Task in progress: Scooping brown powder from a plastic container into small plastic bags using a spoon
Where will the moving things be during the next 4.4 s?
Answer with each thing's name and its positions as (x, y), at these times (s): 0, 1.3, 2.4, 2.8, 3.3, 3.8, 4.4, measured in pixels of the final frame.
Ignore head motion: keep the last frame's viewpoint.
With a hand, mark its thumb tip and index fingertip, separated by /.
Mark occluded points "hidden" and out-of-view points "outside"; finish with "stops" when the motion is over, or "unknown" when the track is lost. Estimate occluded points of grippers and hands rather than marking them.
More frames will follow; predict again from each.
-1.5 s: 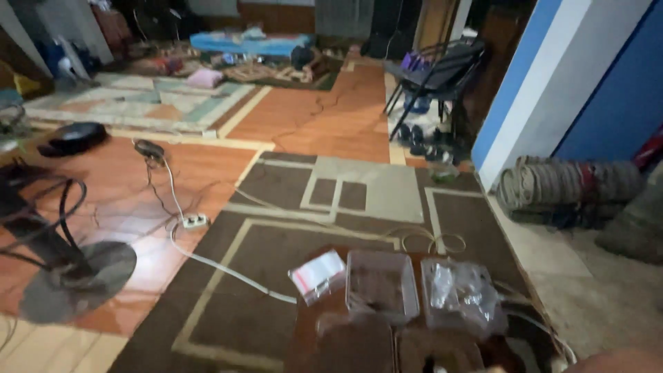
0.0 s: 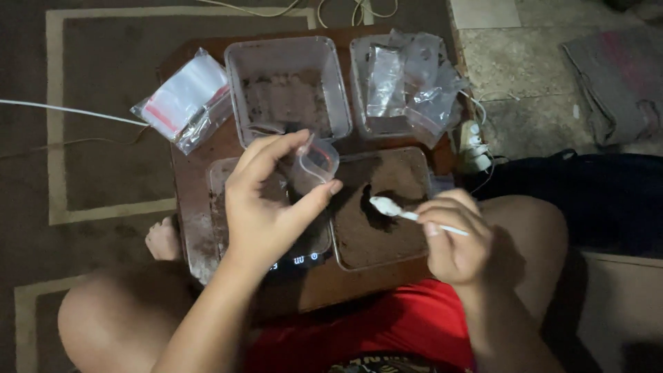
white plastic spoon: (410, 216) (401, 204) (426, 205) (395, 204) (400, 208) (424, 215) (412, 209)
right hand: (426, 222)/(420, 218) (412, 218)/(404, 214) (449, 211)/(442, 207) (404, 208)/(400, 204) (410, 213)/(404, 208) (440, 224)/(434, 220) (424, 223)/(417, 219)

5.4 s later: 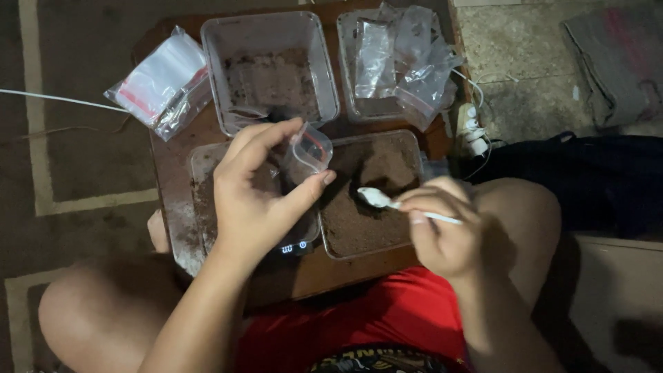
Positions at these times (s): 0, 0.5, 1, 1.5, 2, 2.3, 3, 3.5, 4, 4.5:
white plastic spoon: (400, 206) (394, 204) (405, 193) (403, 198) (393, 195) (391, 201) (396, 200) (390, 196) (403, 193) (400, 199)
right hand: (412, 207)/(403, 204) (404, 205)/(395, 200) (415, 193)/(406, 192) (415, 210)/(405, 207) (400, 211)/(390, 207) (401, 210)/(392, 208) (407, 213)/(395, 210) (395, 209)/(385, 206) (410, 203)/(400, 201) (412, 211)/(400, 205)

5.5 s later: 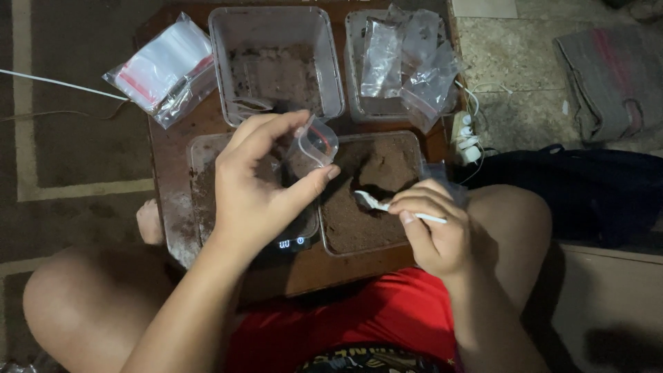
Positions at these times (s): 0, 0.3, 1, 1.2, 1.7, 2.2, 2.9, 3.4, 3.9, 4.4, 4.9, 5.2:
white plastic spoon: (392, 208) (402, 209) (404, 189) (406, 198) (395, 206) (396, 202) (406, 213) (413, 202) (417, 189) (406, 200) (384, 220) (368, 226)
small clear zip bag: (314, 145) (315, 145) (316, 144) (315, 146) (314, 145) (314, 145) (315, 147) (313, 145) (311, 145) (307, 146) (334, 199) (348, 223)
left hand: (330, 173)/(306, 117) (331, 173)/(305, 117) (332, 172)/(309, 117) (330, 174)/(307, 118) (333, 173)/(307, 117) (332, 174)/(307, 115) (330, 175)/(307, 119) (330, 175)/(306, 118) (330, 175)/(305, 117) (326, 171)/(305, 125) (341, 221)/(332, 184) (359, 245)/(349, 207)
right hand: (401, 214)/(392, 211) (413, 211)/(403, 211) (413, 203)/(402, 200) (418, 212)/(407, 210) (403, 216)/(394, 217) (406, 212)/(397, 210) (419, 225)/(409, 225) (425, 213)/(414, 209) (426, 190)/(416, 190) (417, 203)/(405, 205) (387, 219)/(385, 213) (373, 224)/(373, 218)

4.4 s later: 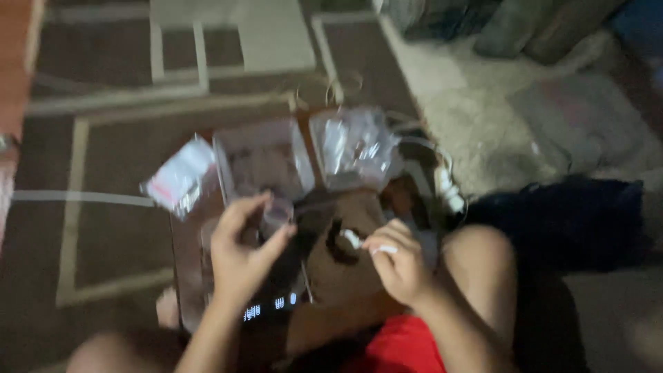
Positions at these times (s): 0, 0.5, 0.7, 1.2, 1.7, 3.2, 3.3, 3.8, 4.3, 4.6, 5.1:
white plastic spoon: (364, 245) (357, 267) (351, 276) hidden hidden (390, 214) (374, 220) (374, 216) (384, 208) (365, 222) (355, 225)
small clear zip bag: (276, 214) (310, 255) (322, 273) (379, 233) (374, 260) (312, 219) (313, 219) (310, 219) (310, 218) (316, 221) (290, 208)
left hand: (293, 232)/(271, 200) (319, 274)/(307, 243) (336, 292)/(321, 259) (369, 238)/(367, 232) (379, 285)/(364, 246) (319, 234)/(308, 200) (321, 235)/(310, 199) (316, 232)/(305, 199) (319, 233)/(306, 198) (323, 235)/(313, 201) (308, 219)/(283, 188)
right hand: (373, 245)/(364, 249) (358, 265)/(356, 261) (355, 274)/(354, 269) unknown

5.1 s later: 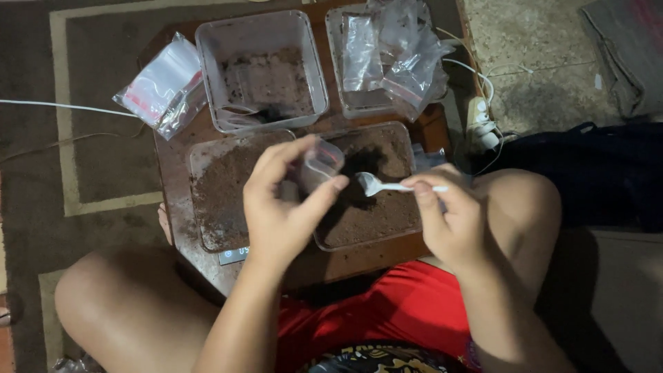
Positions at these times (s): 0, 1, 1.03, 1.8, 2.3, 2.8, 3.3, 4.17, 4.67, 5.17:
white plastic spoon: (395, 186) (418, 176) (408, 182) (403, 194) (390, 189) (437, 174) (421, 177) (393, 202) (400, 184) (404, 183)
small clear zip bag: (320, 165) (336, 173) (335, 173) (344, 181) (294, 163) (338, 180) (327, 169) (342, 180) (306, 163) (290, 151)
left hand: (340, 179)/(313, 140) (345, 190)/(331, 150) (344, 190)/(330, 150) (349, 198)/(341, 157) (310, 188)/(289, 139) (350, 199)/(334, 153) (342, 189)/(320, 145) (350, 200)/(339, 156) (328, 180)/(293, 139) (312, 173)/(274, 132)
right hand: (423, 181)/(408, 185) (446, 186)/(436, 177) (432, 186)/(424, 177) (439, 205)/(425, 198) (415, 194)/(404, 185) (498, 175)/(478, 175) (447, 191)/(438, 180) (423, 218)/(417, 208) (422, 188)/(413, 176) outside

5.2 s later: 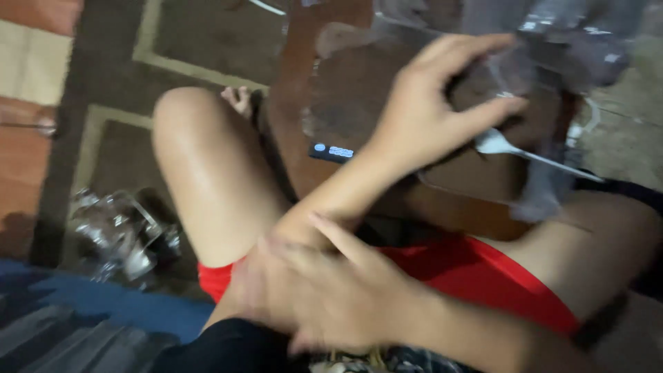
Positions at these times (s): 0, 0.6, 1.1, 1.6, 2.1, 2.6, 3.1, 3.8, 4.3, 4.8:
white plastic spoon: (531, 156) (531, 156) (531, 156) (531, 156) (531, 156) (531, 156) (546, 143) (577, 143) (584, 148) (603, 153)
small clear zip bag: (504, 70) (491, 43) (544, 67) (555, 42) (579, 60) outside outside (466, 65) (507, 116) (501, 86)
left hand: (511, 105)/(504, 40) (504, 82)/(497, 6) (544, 110)/(551, 33) (567, 101)/(576, 10) (576, 102)/(595, 17) (534, 38)/outside (426, 23)/outside (463, 111)/(474, 26) (506, 143)/(522, 90) (493, 124)/(507, 52)
right hand: (284, 334)/(254, 299) (570, 305)/(595, 272) (635, 219)/(634, 223) (425, 237)/(425, 189) (265, 321)/(274, 244) (558, 221)/(621, 181) (594, 149)/(599, 131) (646, 140)/(642, 132) outside outside/(662, 151)

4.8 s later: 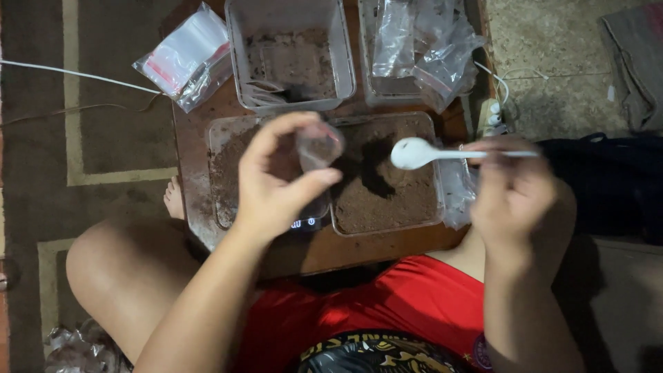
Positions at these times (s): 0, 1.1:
white plastic spoon: (456, 154) (426, 186)
small clear zip bag: (319, 147) (345, 166)
left hand: (329, 178)/(310, 121) (358, 190)/(346, 143)
right hand: (486, 156)/(480, 147) (466, 206)/(463, 194)

